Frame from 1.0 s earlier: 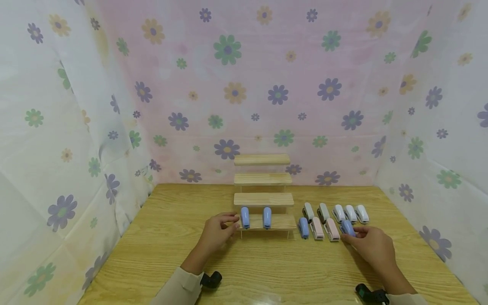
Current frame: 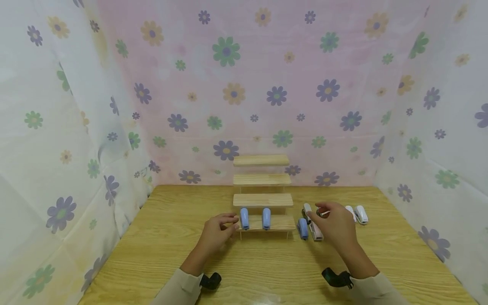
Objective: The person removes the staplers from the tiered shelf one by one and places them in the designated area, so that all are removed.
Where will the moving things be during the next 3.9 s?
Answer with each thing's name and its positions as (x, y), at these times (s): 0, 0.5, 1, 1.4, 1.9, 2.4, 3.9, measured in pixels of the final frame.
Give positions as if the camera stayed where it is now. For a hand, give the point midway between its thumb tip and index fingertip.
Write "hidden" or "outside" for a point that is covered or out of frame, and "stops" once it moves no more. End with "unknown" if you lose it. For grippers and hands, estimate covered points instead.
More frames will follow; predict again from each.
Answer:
light blue mini stapler: (266, 219) (266, 219) (266, 219) (266, 217) (265, 217) (265, 216) (284, 214)
right hand: (316, 210) (287, 207) (272, 211) (268, 215) (268, 216) (268, 216) (288, 214)

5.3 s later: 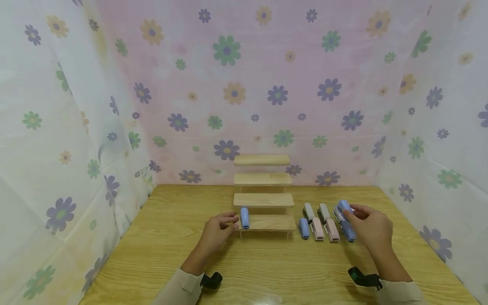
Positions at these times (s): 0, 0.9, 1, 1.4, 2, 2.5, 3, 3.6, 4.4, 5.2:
light blue mini stapler: (346, 210) (366, 222) (365, 223) (362, 225) (361, 228) stops
right hand: (352, 209) (372, 220) (372, 221) (369, 223) (368, 228) (369, 229) (368, 229) (368, 228) (378, 216) (354, 207)

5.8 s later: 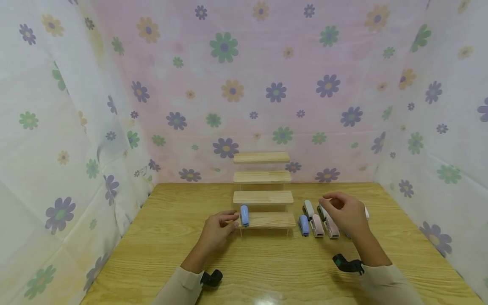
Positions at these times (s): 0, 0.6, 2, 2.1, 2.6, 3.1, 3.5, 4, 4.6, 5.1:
light blue mini stapler: (245, 215) (245, 215) (245, 215) (245, 215) (245, 215) (248, 215) (255, 212) (269, 207) (297, 206) (327, 204)
right hand: (326, 199) (298, 200) (253, 216) (253, 217) (250, 218) (253, 220) (261, 216) (275, 210) (304, 210) (336, 208)

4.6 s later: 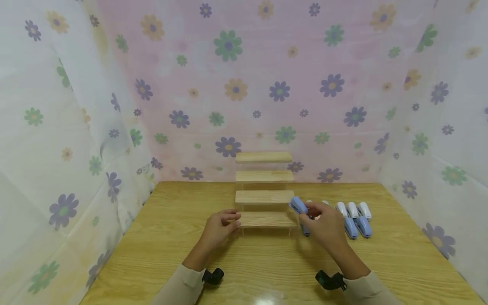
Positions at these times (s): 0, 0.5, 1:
light blue mini stapler: (299, 206) (330, 205) (364, 209)
right hand: (307, 210) (338, 208) (369, 213)

